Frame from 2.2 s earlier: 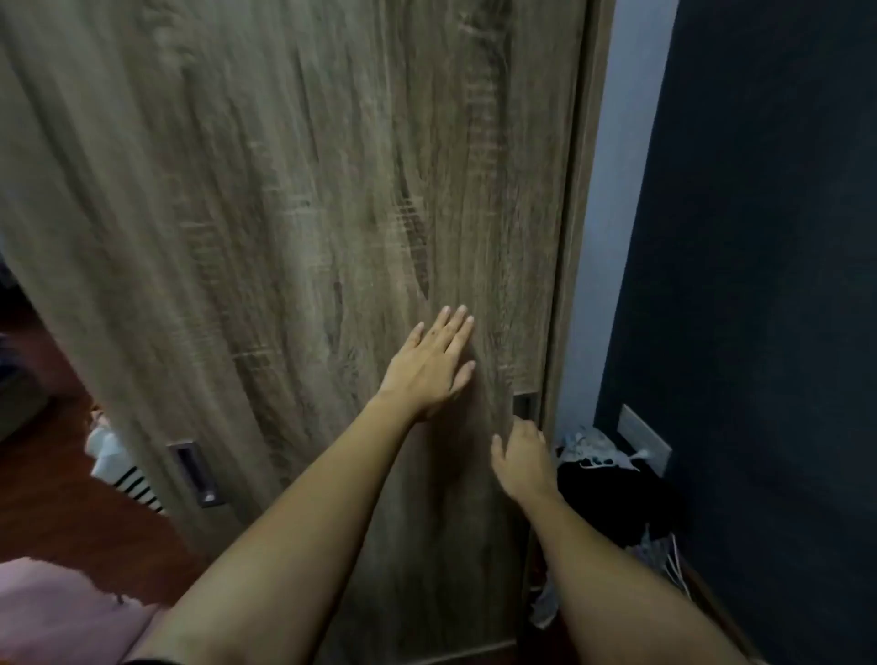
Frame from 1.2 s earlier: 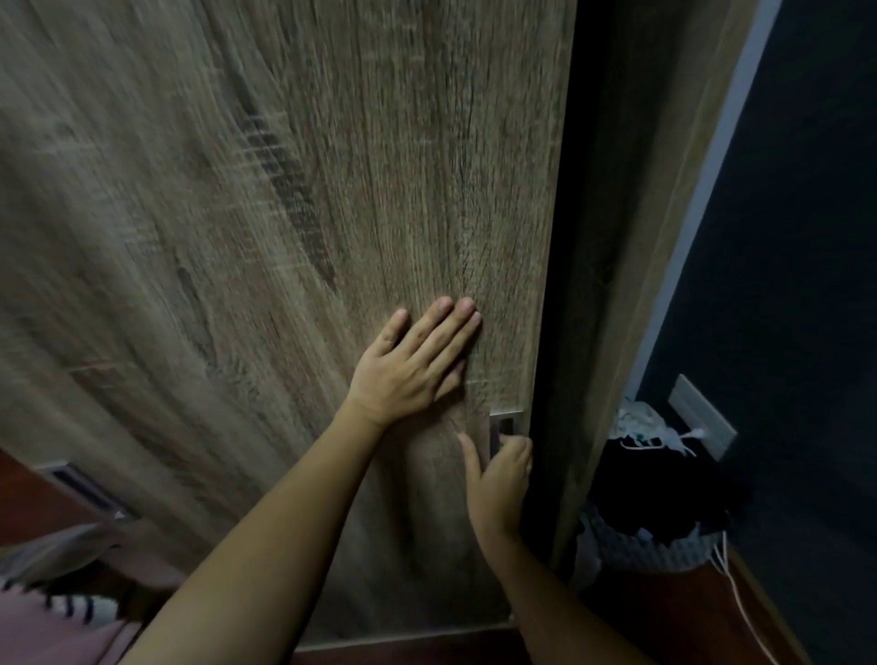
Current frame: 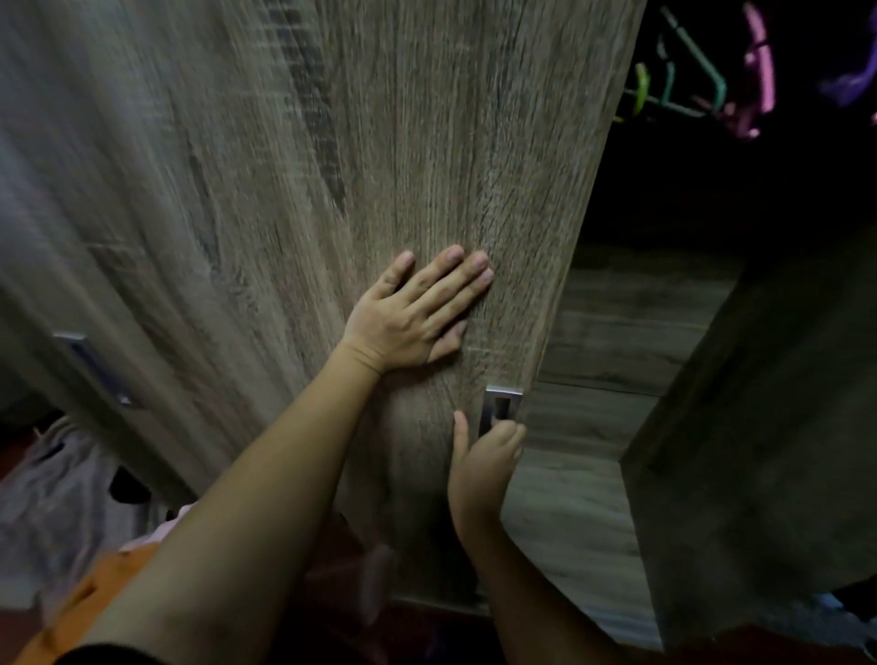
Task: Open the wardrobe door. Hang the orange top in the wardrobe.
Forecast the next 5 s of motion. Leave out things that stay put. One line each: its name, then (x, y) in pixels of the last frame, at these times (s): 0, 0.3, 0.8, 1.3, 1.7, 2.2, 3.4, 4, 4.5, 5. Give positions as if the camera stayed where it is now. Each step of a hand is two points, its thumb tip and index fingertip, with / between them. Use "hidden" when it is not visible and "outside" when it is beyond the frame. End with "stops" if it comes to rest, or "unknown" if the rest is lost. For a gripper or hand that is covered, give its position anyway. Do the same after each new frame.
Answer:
wooden sliding wardrobe door: (274, 171) (205, 169) (183, 155) (103, 120) stops
orange T-shirt: (89, 603) (89, 603) (89, 603) (89, 603) (89, 603) outside (765, 524) (767, 628) outside outside
left hand: (465, 316)/(490, 266) (403, 310)/(419, 259) (386, 307)/(402, 253) (255, 523)/(223, 449) outside outside (530, 248)/(359, 198) (872, 188)/(742, 171) (723, 287)/(724, 285) outside/(812, 227)
right hand: (463, 406)/(480, 431) (412, 403)/(432, 423) (392, 438)/(414, 433) (400, 500)/(400, 483) (152, 571)/(179, 530) outside/(15, 612) (830, 192)/(787, 173) (870, 312)/(830, 271) outside outside

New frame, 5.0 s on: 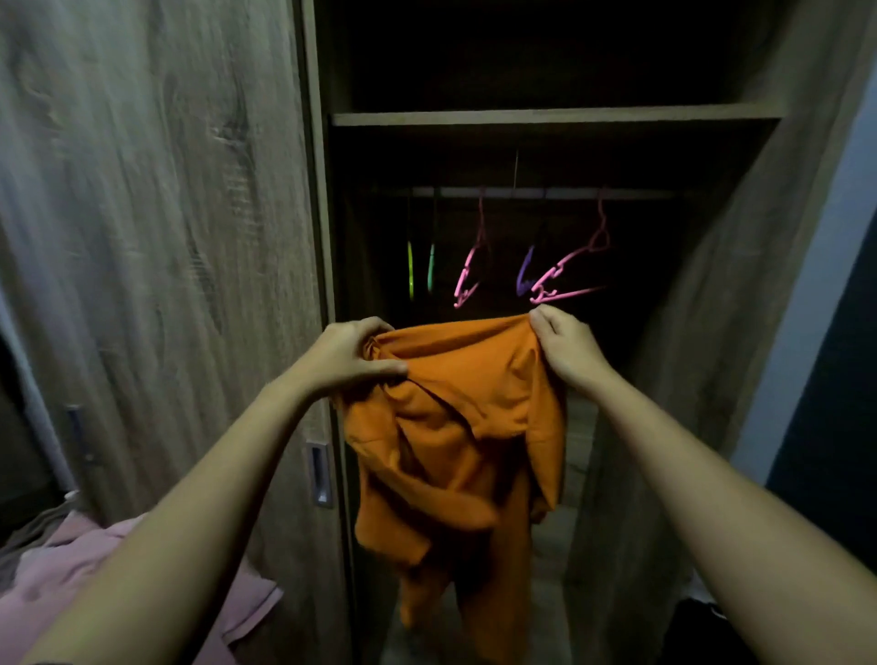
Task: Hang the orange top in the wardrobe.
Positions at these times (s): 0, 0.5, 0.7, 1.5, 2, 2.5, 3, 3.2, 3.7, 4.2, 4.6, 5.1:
orange T-shirt: (466, 473) (457, 482) (424, 506) (388, 527) (420, 493) (487, 436) (522, 400) (517, 409) (479, 495) (478, 507) (425, 496) (459, 503)
lime-green plastic hanger: (410, 266) (410, 266) (410, 266) (410, 266) (410, 266) (410, 266) (409, 243) (407, 240) (360, 351) (341, 406) (378, 376) (383, 347)
left hand: (401, 363)/(395, 339) (414, 299)/(404, 303) (420, 305)/(405, 301) (326, 345)/(319, 367) (351, 302)/(353, 329) (404, 245)/(396, 251) (408, 253)/(401, 241) (408, 253)/(402, 241) (326, 377)/(324, 392) (234, 447)/(240, 451) (309, 415)/(318, 417) (417, 398)/(401, 378)
right hand: (532, 312)/(528, 333) (464, 362)/(488, 321) (485, 411)/(476, 378) (468, 359)/(452, 349) (548, 343)/(533, 321) (501, 311)/(485, 292) (538, 298)/(518, 272) (536, 311)/(520, 282) (498, 394)/(489, 357) (483, 392)/(466, 354) (405, 344)/(405, 322) (409, 311)/(425, 312)

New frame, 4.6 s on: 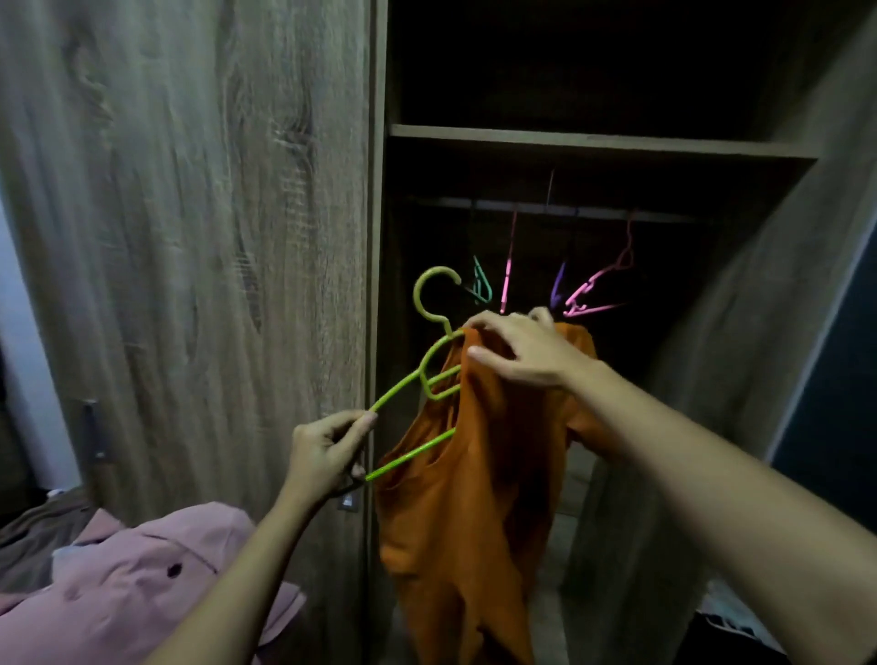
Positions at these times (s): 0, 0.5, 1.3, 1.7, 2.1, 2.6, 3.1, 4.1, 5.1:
orange T-shirt: (473, 500) (508, 514) (530, 552) (473, 539) (470, 549) (455, 539) (446, 515) (472, 499) (475, 430)
lime-green plastic hanger: (438, 381) (445, 354) (524, 392) (529, 381) (516, 391) (499, 369) (472, 330) (527, 325) (473, 270)
left hand: (373, 417)/(384, 420) (483, 405)/(459, 385) (456, 407)/(460, 400) (478, 379)/(458, 396) (467, 384)/(466, 386) (440, 372)/(438, 365) (407, 325)/(410, 317) (408, 344)/(395, 364) (395, 274)/(361, 239)
right hand: (467, 351)/(463, 330) (477, 320)/(486, 322) (556, 366)/(561, 369) (567, 362)/(553, 365) (573, 376)/(561, 385) (578, 388)/(569, 381) (629, 379)/(621, 394) (513, 329)/(525, 315) (479, 274)/(467, 274)

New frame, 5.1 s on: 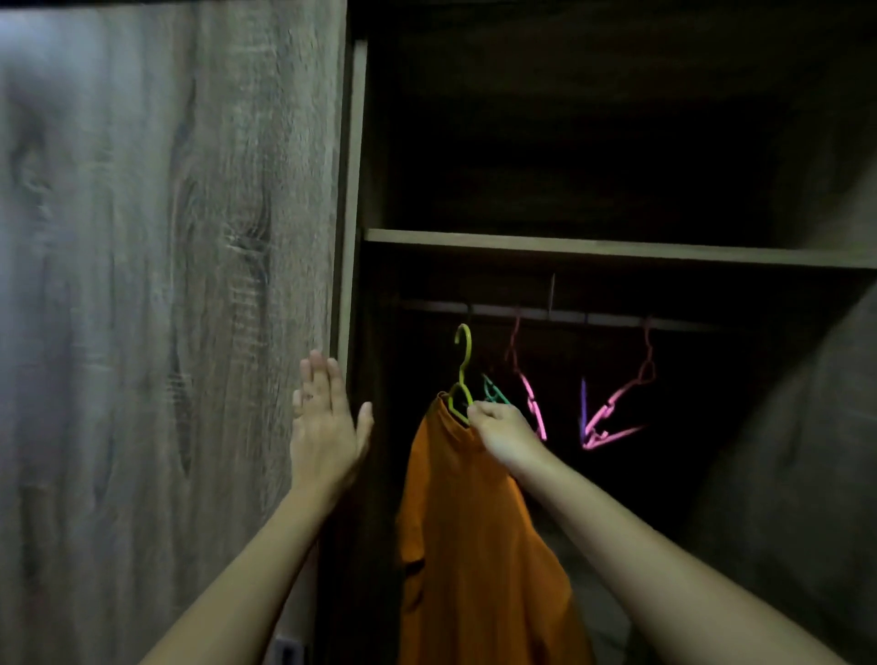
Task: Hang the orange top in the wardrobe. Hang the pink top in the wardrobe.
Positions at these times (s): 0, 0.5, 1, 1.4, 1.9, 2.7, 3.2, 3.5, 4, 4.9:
orange T-shirt: (473, 569) (438, 405) (443, 429) outside stops
lime-green plastic hanger: (460, 395) (430, 315) (435, 337) hidden hidden hidden hidden hidden hidden hidden
left hand: (362, 401)/(320, 358) (354, 405)/(321, 362) (354, 402)/(322, 360) (322, 464)/(299, 421) outside outside outside outside outside outside
right hand: (468, 399)/(454, 399) (433, 337)/(423, 347) (434, 358)/(438, 364) (413, 406)/(413, 390) outside outside outside (138, 636)/(114, 618) (238, 579)/(230, 589) (520, 663)/outside

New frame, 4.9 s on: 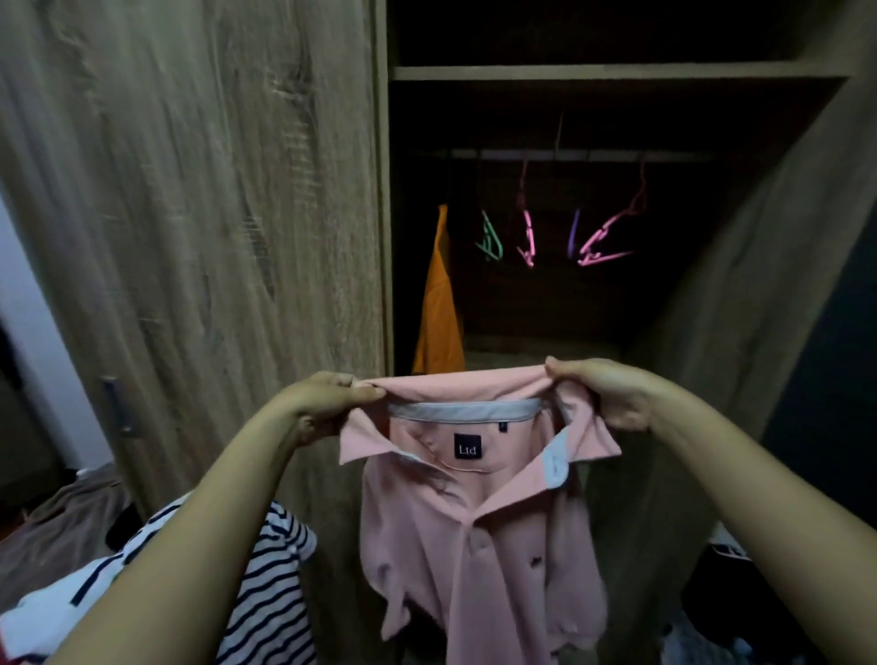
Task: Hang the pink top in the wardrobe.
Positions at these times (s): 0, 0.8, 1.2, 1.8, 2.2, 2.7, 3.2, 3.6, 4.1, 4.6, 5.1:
pink polo shirt: (480, 555) (500, 531) (514, 539) (491, 521) (513, 525) (546, 477) (575, 390) (626, 343) (605, 338) (553, 441) (549, 479)
mint-green plastic hanger: (489, 237) (489, 237) (489, 237) (489, 237) (489, 237) (489, 237) (489, 237) (482, 243) (476, 200) (443, 303) (436, 395)
left hand: (388, 399)/(371, 403) (421, 412)/(424, 394) (408, 332)/(418, 328) (396, 363)/(406, 334) (398, 364)/(396, 357) (443, 335)/(453, 336) (465, 245)/(462, 258) (501, 206)/(470, 211) (490, 216)/(481, 207) (437, 337)/(429, 337) (403, 428)/(401, 428)
right hand: (540, 368)/(541, 384) (621, 353)/(592, 349) (603, 432)/(554, 379) (585, 395)/(564, 385) (597, 358)/(567, 359) (648, 351)/(614, 353) (609, 280)/(591, 284) (622, 261)/(611, 265) (619, 292)/(608, 289) (586, 345)/(573, 328) (570, 367)/(547, 342)

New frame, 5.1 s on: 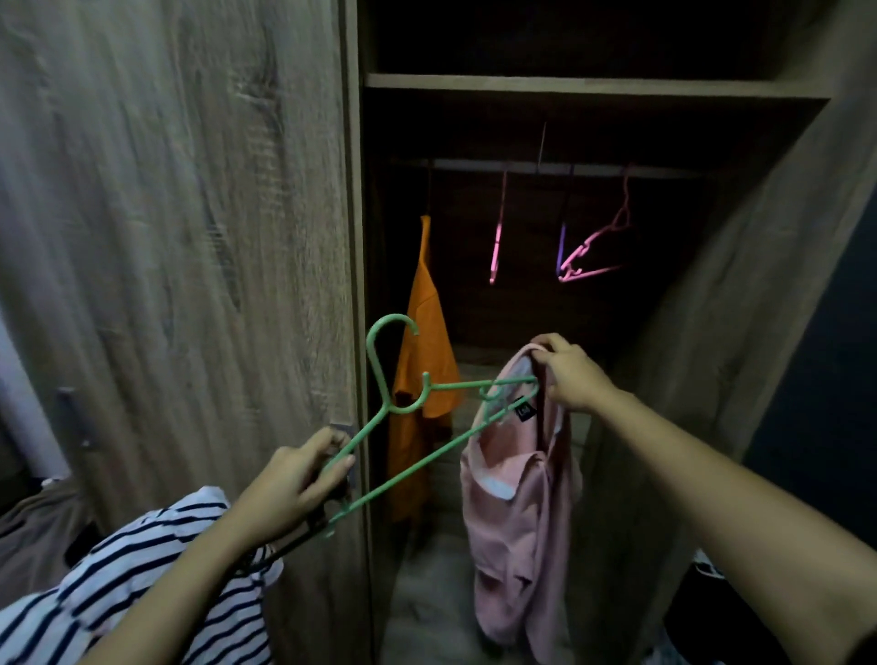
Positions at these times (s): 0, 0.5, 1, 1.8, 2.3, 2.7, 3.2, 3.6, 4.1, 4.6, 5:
pink polo shirt: (518, 514) (513, 512) (566, 487) (562, 520) (546, 523) (519, 512) (535, 513) (513, 506) (536, 514) (561, 511) (512, 466)
mint-green plastic hanger: (404, 418) (458, 378) (496, 310) (549, 359) (551, 352) (526, 339) (529, 323) (522, 328) (544, 301) (558, 306) (523, 300)
left hand: (361, 460)/(359, 458) (427, 425)/(426, 412) (468, 459)/(456, 425) (493, 359)/(497, 342) (480, 374)/(446, 377) (444, 353)/(427, 352) (429, 361)/(392, 365) (419, 361)/(380, 370) (396, 338)/(383, 341) (342, 373)/(364, 345) (481, 340)/(463, 342)
right hand: (546, 390)/(523, 362) (516, 342)/(528, 339) (562, 295)/(600, 309) (615, 368)/(636, 382) (637, 356)/(632, 369) (628, 378)/(644, 383) (642, 369)/(674, 365) (697, 380)/(704, 361) (628, 320)/(668, 343) (645, 324)/(665, 334) (588, 307)/(598, 310)

